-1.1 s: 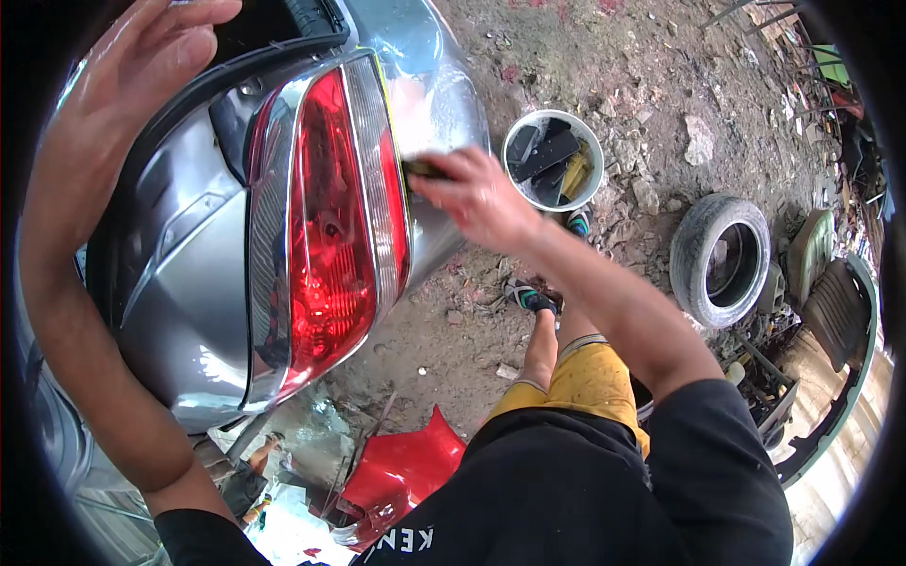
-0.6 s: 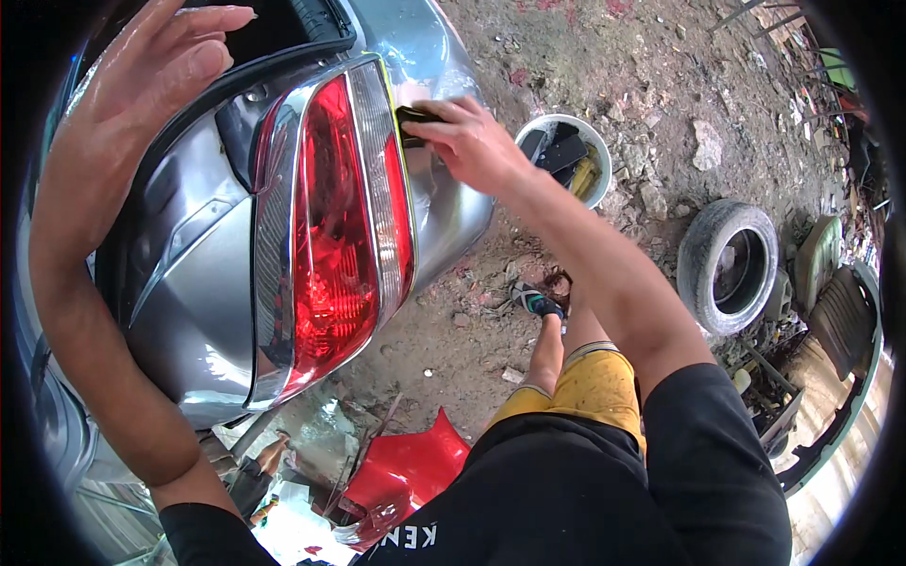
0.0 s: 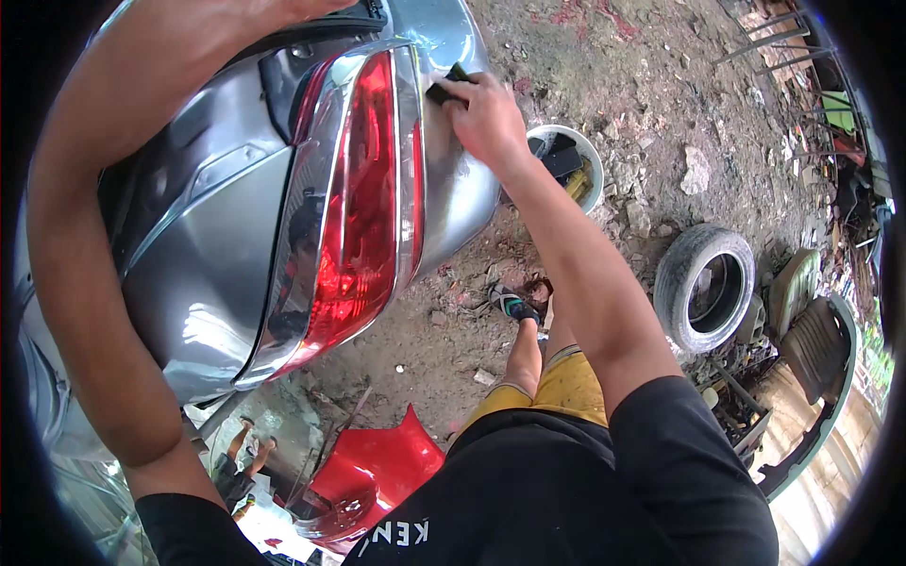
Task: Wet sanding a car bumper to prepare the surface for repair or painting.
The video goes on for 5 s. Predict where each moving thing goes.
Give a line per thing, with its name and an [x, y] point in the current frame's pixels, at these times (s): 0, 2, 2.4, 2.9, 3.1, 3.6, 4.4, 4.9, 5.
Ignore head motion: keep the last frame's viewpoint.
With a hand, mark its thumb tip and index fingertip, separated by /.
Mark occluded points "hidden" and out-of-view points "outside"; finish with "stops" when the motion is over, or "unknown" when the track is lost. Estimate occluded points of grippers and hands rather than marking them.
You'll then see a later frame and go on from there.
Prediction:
black sanding block: [449, 86] [473, 104] [446, 124] [444, 74] [437, 100] [457, 114] [456, 99] [442, 129] [444, 105]
right hand: [459, 112]/[453, 91] [471, 119]/[474, 94] [458, 128]/[438, 110] [449, 95]/[427, 81] [455, 105]/[429, 92] [439, 93]/[438, 85] [433, 78]/[441, 68] [429, 83]/[430, 78] [433, 75]/[434, 71]

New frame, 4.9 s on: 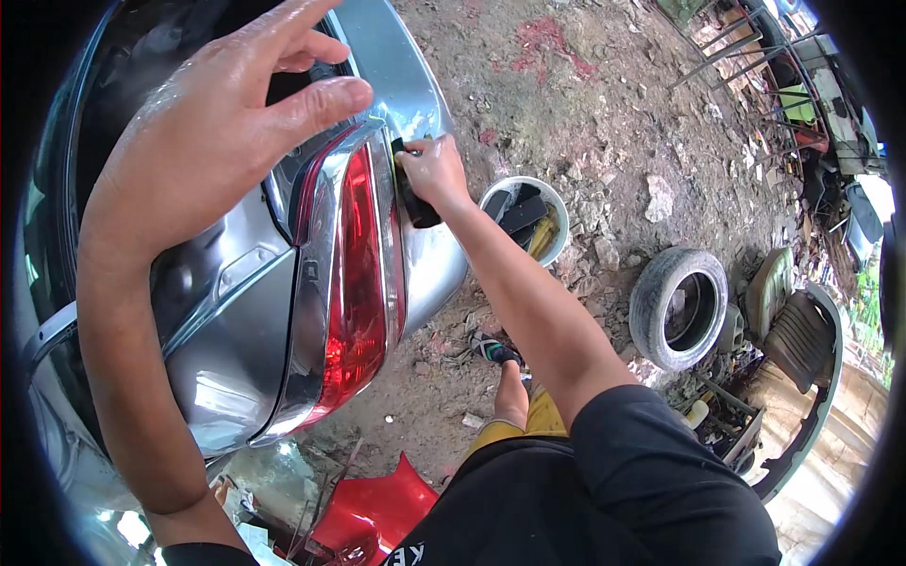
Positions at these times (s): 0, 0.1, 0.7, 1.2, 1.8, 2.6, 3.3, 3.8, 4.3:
black sanding block: [416, 191] [417, 166] [428, 164] [419, 214] [420, 134] [416, 145] [436, 139] [422, 145] [454, 178]
left hand: [362, 85]/outside [374, 83]/outside [365, 102]/outside [374, 97]/outside [389, 97]/outside [349, 59]/outside [574, 65]/outside [362, 62]/outside [380, 114]/[379, 6]
right hand: [402, 147]/[403, 140] [406, 138]/[407, 133] [410, 141]/[408, 134] [405, 182]/[406, 167] [415, 145]/[418, 134] [429, 157]/[414, 142] [454, 152]/[439, 137] [426, 161]/[417, 149] [420, 135]/[425, 121]

